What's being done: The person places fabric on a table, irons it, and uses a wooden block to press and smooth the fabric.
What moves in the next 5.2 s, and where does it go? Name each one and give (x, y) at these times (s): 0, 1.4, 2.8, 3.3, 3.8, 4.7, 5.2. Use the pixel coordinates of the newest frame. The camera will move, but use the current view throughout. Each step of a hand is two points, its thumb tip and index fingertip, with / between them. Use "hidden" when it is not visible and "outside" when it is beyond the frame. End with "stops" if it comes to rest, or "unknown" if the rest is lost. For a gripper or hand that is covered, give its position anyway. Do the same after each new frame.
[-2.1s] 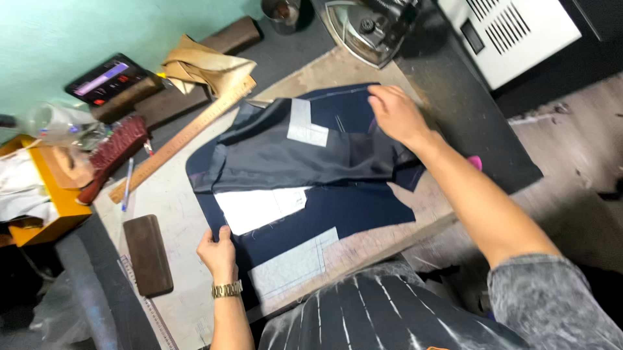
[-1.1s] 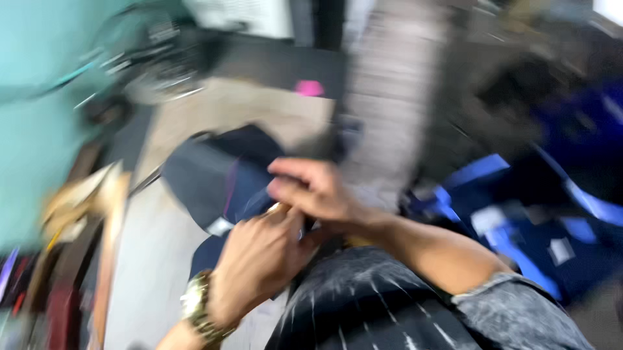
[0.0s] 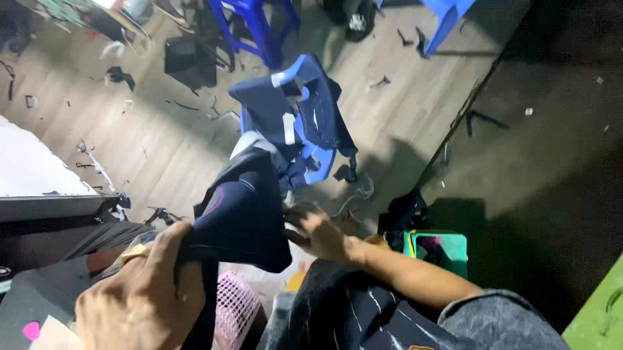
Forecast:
navy garment piece with gray lining: (241, 214) (307, 111) hidden hidden hidden hidden hidden
long navy fabric panel with white interfacing: (268, 115) (268, 115) (276, 140) (229, 241) outside outside outside
left hand: (182, 250)/(185, 219) (283, 283)/(286, 280) outside outside outside outside outside
right hand: (283, 238)/(279, 217) (321, 113)/(328, 91) (319, 165)/(310, 163) unknown

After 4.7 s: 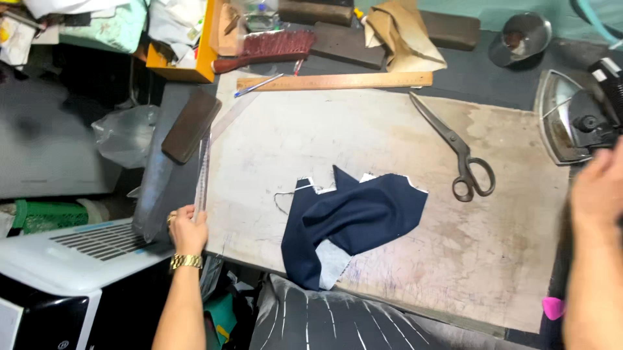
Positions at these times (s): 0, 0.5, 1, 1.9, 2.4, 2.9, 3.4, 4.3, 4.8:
long navy fabric panel with white interfacing: (346, 219) (346, 219) (350, 222) (331, 234) (334, 234) (342, 251) (346, 210) (354, 203) (354, 209)
large tailor's scissors: (459, 151) (471, 113) (478, 127) stops
clear plastic ruler: (201, 178) (207, 182) (263, 93) (315, 82) stops
left hand: (201, 214)/(194, 211) (205, 211)/(194, 207) (263, 121)/(267, 115) (231, 250)/(235, 251) (286, 211)/(288, 196) (300, 244)/(293, 240) (237, 210)/(235, 210) (224, 185)/(215, 181) (246, 187)/(242, 179)
right hand: (559, 165)/(566, 157) (465, 125)/(471, 120) (406, 187)/(420, 182) (346, 197)/(348, 190) (398, 255)/(411, 250) (423, 306)/(444, 302) (477, 262)/(476, 251) (487, 263)/(517, 266) (473, 243)/(498, 239)

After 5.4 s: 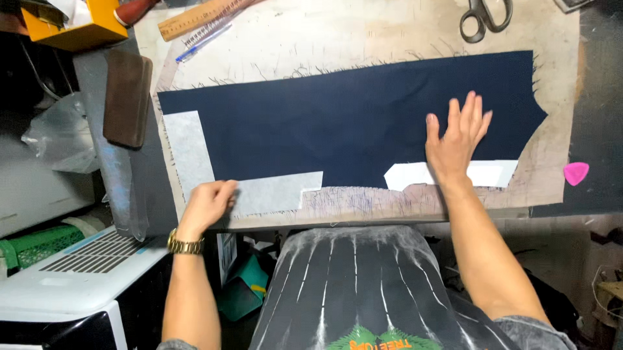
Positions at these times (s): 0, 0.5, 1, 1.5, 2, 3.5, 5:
dark brown wooden block: (127, 98) (127, 98) (127, 98) (127, 98) (127, 98) (127, 98) (122, 84)
steam iron with teal hose: outside outside outside outside hidden (262, 155) (262, 155)
translucent plastic strip: (165, 76) (165, 76) (165, 76) (165, 76) hidden (149, 168) hidden
left hand: (235, 180)/(235, 193) (247, 159)/(229, 141) (206, 211)/(184, 204) (208, 254)/(190, 252) (159, 207)/(145, 198) (116, 244)/(125, 236) (120, 119)/(93, 99)
right hand: (430, 114)/(453, 100) (442, 119)/(459, 100) (554, 37)/(566, 29) unknown

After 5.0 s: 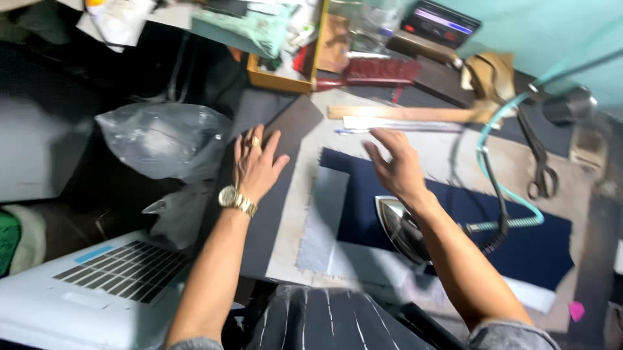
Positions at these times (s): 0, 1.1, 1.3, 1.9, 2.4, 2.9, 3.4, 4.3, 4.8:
dark brown wooden block: (290, 126) (273, 169) (273, 169) (265, 144) (252, 150) stops
steam iron with teal hose: (409, 231) (361, 175) (363, 173) (357, 190) (346, 207) (327, 261) (327, 281) (339, 263) (346, 172)
right hand: (367, 146)/(368, 132) (347, 154)/(369, 151) (339, 154)/(358, 150) (345, 174)/(365, 174) (333, 197)/(352, 190) (311, 256)/(334, 248) (304, 295)/(319, 273) (320, 273)/(335, 259) (332, 150)/(352, 155)

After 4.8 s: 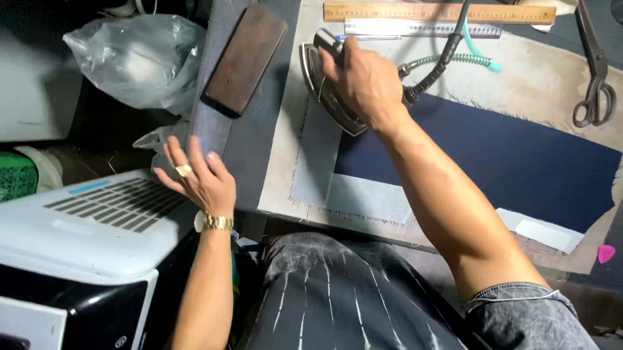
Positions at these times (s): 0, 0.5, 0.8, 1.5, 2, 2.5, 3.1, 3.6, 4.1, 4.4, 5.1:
dark brown wooden block: (245, 59) (255, 47) (242, 125) (232, 136) (235, 139) stops
steam iron with teal hose: (341, 86) (340, 108) (340, 161) (368, 213) (374, 129) (372, 103) (419, 130) (352, 112) (361, 136) (368, 181) (374, 172)
left hand: (208, 153)/(197, 139) (263, 79)/(248, 50) (261, 153)/(246, 131) (251, 165)/(243, 153) (247, 169)/(240, 157) (244, 168)/(239, 159) (241, 168)/(238, 159) (239, 170)/(237, 161) (238, 170)/(239, 161) (244, 169)/(243, 160) (246, 169)/(242, 159)
right hand: (321, 54)/(347, 63) (322, 79)/(351, 85) (314, 156)/(335, 141) (338, 218)/(349, 202) (348, 101)/(374, 101) (350, 71)/(378, 73) (410, 111)/(435, 108) (335, 102)/(361, 89) (343, 132)/(364, 117) (351, 201)/(364, 179) (358, 161)/(379, 153)

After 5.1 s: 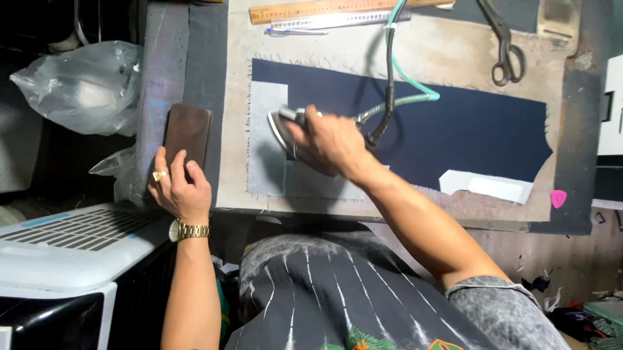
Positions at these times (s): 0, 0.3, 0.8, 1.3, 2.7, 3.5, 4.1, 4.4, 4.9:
dark brown wooden block: (187, 144) (187, 145) (267, 145) (268, 146) (271, 142) stops
steam iron with teal hose: (310, 141) (340, 87) (348, 118) (371, 180) (355, 108) (422, 88) (414, 159) (424, 165) (454, 129)
left hand: (190, 160)/(184, 151) (211, 160)/(188, 149) (276, 161)/(264, 154) (272, 166)/(262, 158) (275, 163)/(262, 156) stops
right hand: (290, 131)/(311, 123) (317, 58)/(342, 65) (327, 120)/(346, 104) (365, 206)/(369, 187) (335, 100)/(349, 87) (413, 62)/(434, 68) (401, 181)/(411, 166) (402, 177)/(420, 160) (441, 116)/(464, 111)

